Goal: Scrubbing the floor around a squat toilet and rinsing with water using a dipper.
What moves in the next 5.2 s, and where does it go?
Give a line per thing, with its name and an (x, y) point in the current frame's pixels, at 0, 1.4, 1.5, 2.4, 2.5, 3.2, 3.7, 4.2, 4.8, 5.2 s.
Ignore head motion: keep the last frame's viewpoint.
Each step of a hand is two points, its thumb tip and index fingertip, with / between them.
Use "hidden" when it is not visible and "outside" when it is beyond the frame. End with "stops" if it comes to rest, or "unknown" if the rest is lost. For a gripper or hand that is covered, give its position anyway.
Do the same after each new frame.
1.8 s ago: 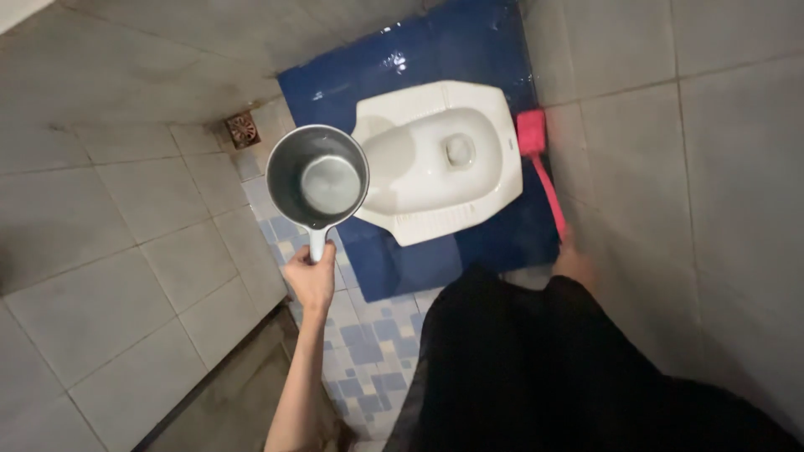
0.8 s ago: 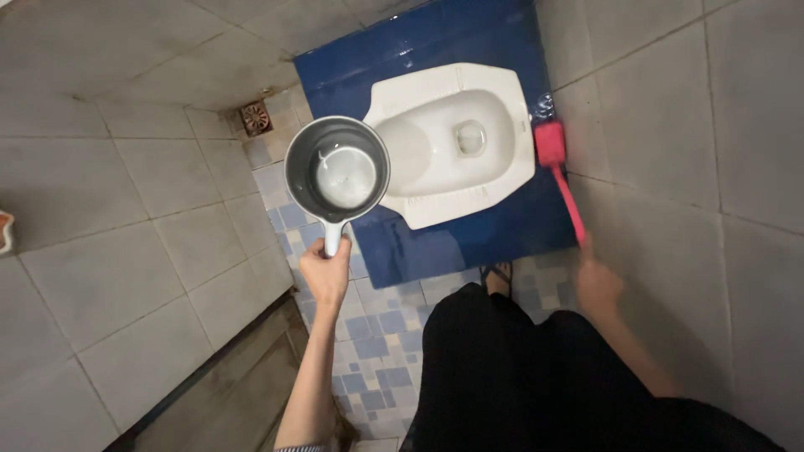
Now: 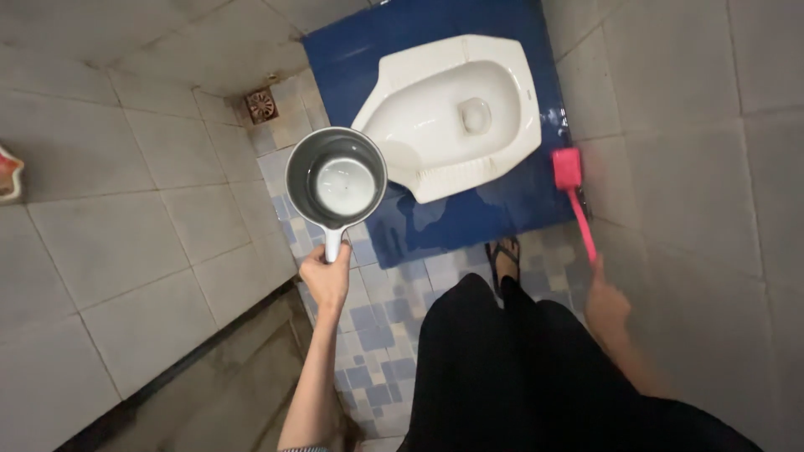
gray plastic water dipper: (337, 181) (307, 221) (302, 228) (273, 194) (269, 187) (275, 165) (297, 174) (321, 175) (378, 184) (380, 173)
pink long-handled scrub brush: (572, 191) (483, 204) (503, 201) (403, 166) (395, 151) (416, 149) (456, 215) (430, 210) (538, 234) (551, 214)
left hand: (344, 242)/(339, 257) (319, 281)/(315, 291) (315, 288)/(312, 299) (279, 258)/(277, 264) (280, 251)/(278, 259) (278, 226)/(272, 242) (298, 220)/(284, 233) (314, 219)/(312, 246) (379, 224)/(359, 236) (375, 218)/(366, 241)
right hand: (597, 287)/(604, 255) (502, 274)/(510, 271) (534, 279)/(535, 280) (437, 217)/(439, 201) (429, 202)/(432, 190) (444, 206)/(448, 190) (490, 269)/(500, 282) (473, 267)/(476, 252) (560, 286)/(567, 283) (575, 269)/(584, 270)

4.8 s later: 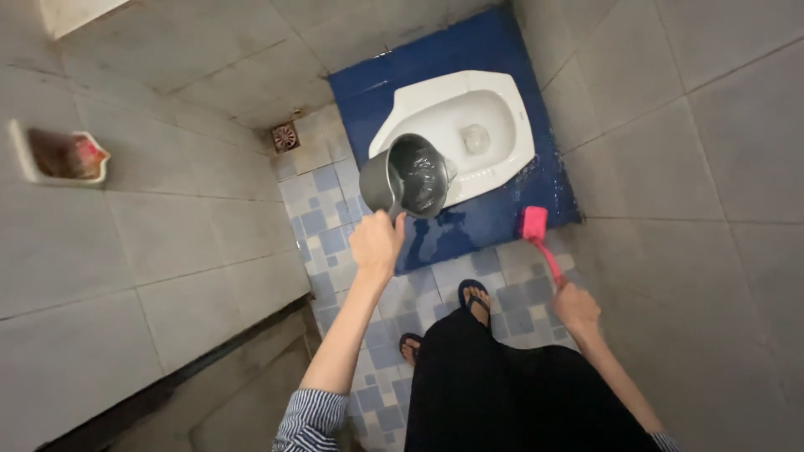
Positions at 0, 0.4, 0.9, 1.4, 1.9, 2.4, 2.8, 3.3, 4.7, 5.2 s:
gray plastic water dipper: (406, 178) (408, 168) (371, 171) (357, 168) (357, 149) (359, 146) (359, 138) (359, 135) (348, 114) (347, 106)
pink long-handled scrub brush: (538, 241) (549, 223) (544, 186) (550, 222) (561, 139) (557, 129) (548, 96) (559, 88) (569, 41) (508, 45)
left hand: (405, 215)/(384, 226) (402, 209)/(389, 232) (375, 230)/(368, 236) (374, 223)/(369, 235) (375, 206)/(369, 210) (375, 203)/(368, 209) (376, 194)/(370, 206) (375, 193)/(369, 202) (367, 175)/(362, 185) (365, 170)/(358, 180)
right hand: (559, 288)/(564, 287) (571, 273)/(579, 275) (569, 247)/(576, 225) (577, 288)/(581, 278) (573, 204)/(580, 189) (568, 200)/(577, 179) (561, 163)/(567, 148) (573, 152)/(576, 145) (585, 102)/(589, 90) (540, 112)/(539, 92)

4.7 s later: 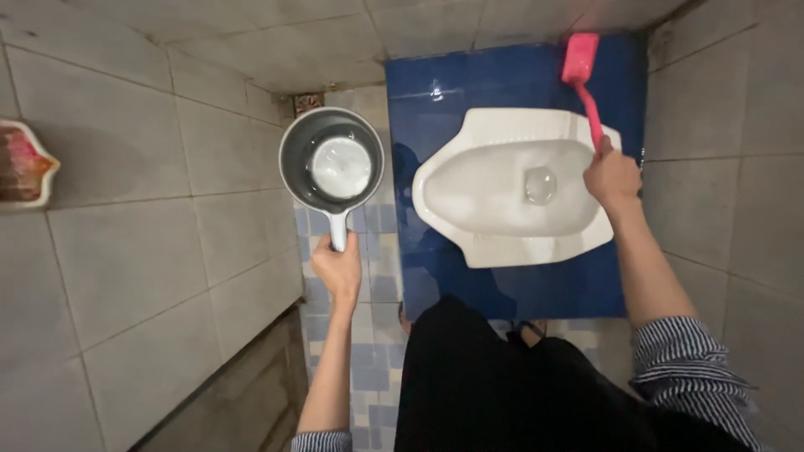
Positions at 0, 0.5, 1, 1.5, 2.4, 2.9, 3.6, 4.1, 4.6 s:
gray plastic water dipper: (332, 162) (331, 154) (324, 152) (319, 152) (317, 151) (318, 153) (329, 148) (345, 140) (354, 148)
pink long-handled scrub brush: (580, 85) (513, 88) (464, 108) (452, 114) (467, 114) (469, 125) (503, 101) (468, 103) (470, 120)
left hand: (350, 231)/(344, 241) (348, 226)/(341, 235) (340, 223)/(334, 230) (333, 223)/(327, 232) (331, 221)/(325, 234) (330, 222)/(325, 233) (336, 223)/(329, 232) (346, 218)/(338, 224) (350, 226)/(342, 236)
right hand: (596, 153)/(600, 140) (546, 163)/(546, 140) (485, 177)/(490, 154) (478, 174)/(481, 158) (492, 180)/(494, 161) (495, 186)/(497, 179) (522, 158)/(523, 157) (493, 168)/(494, 149) (494, 185)/(495, 173)

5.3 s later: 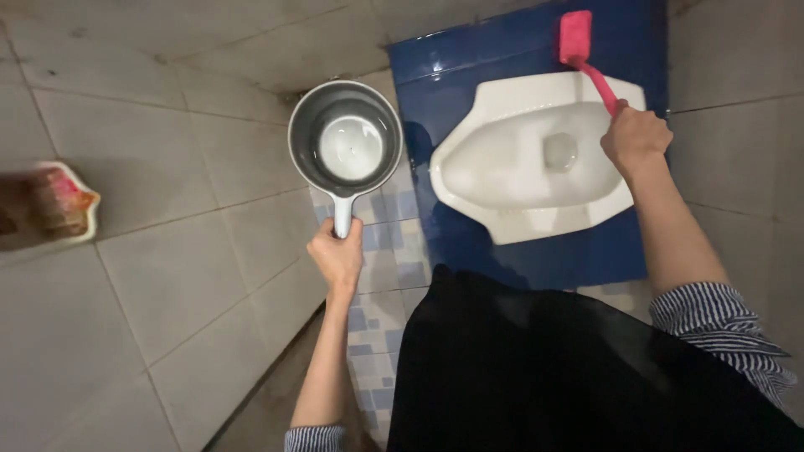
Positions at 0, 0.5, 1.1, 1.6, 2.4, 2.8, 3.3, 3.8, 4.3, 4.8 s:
gray plastic water dipper: (345, 142) (349, 177) (351, 216) (350, 324) (359, 189) (313, 191) (280, 186) (301, 188) (238, 191) (262, 151)
pink long-handled scrub brush: (583, 65) (605, 94) (586, 186) (606, 315) (608, 218) (651, 195) (597, 198) (496, 190) (540, 209) (466, 198)
left hand: (354, 216)/(346, 227) (366, 249)/(361, 259) (369, 289)/(365, 298) (347, 373)/(345, 395) (389, 235)/(371, 251) (326, 245)/(305, 263) (302, 231)/(304, 245) (319, 242)/(298, 258) (268, 235)/(265, 251) (281, 206)/(266, 225)
right hand: (619, 121)/(622, 114) (628, 170)/(642, 161) (613, 258)/(616, 239) (637, 367)/(644, 363) (656, 253)/(654, 239) (725, 253)/(709, 233) (645, 257)/(650, 235) (564, 256)/(566, 233) (602, 273)/(609, 252) (537, 264)/(542, 239)

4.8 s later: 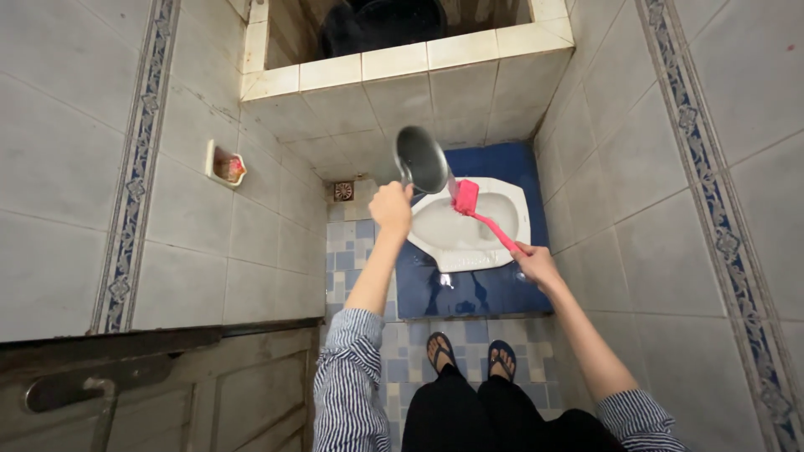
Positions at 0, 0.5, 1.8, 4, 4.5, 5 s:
gray plastic water dipper: (412, 162) (351, 174) (302, 56) outside outside outside
pink long-handled scrub brush: (479, 216) (493, 225) (427, 115) hidden hidden (500, 18)
left hand: (412, 185)/(398, 195) (356, 197)/(359, 203) (305, 101)/(302, 110) (395, 12)/(393, 13) outside outside
right hand: (512, 250)/(514, 243) (525, 255)/(527, 248) (460, 160)/(458, 161) unknown

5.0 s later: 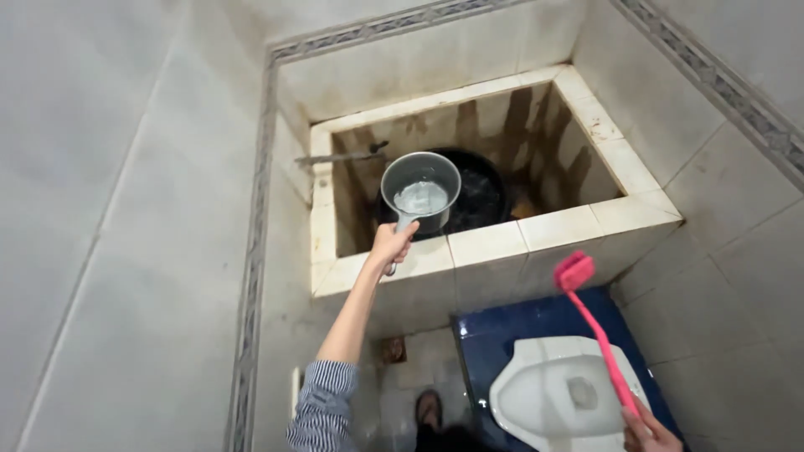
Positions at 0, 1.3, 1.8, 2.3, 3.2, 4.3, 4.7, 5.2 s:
gray plastic water dipper: (421, 191) (381, 380) (372, 361) (369, 342) (360, 325) (363, 321) (369, 322) (376, 320)
pink long-handled scrub brush: (590, 319) (435, 378) (435, 364) (432, 351) (433, 323) (441, 307) (439, 289) (441, 288)
left hand: (415, 225)/(409, 239) (384, 401)/(382, 422) (384, 400)/(381, 406) (384, 382)/(381, 388) (379, 360)/(378, 367) (379, 359)/(379, 365) (381, 361)/(380, 371) (386, 361)/(385, 368)
right hand: (616, 420)/(615, 399) (449, 400)/(454, 393) (451, 391)/(456, 386) (448, 375)/(451, 373) (451, 341)/(455, 343) (457, 326)/(460, 326) (455, 310)/(460, 310) (454, 304)/(458, 302)

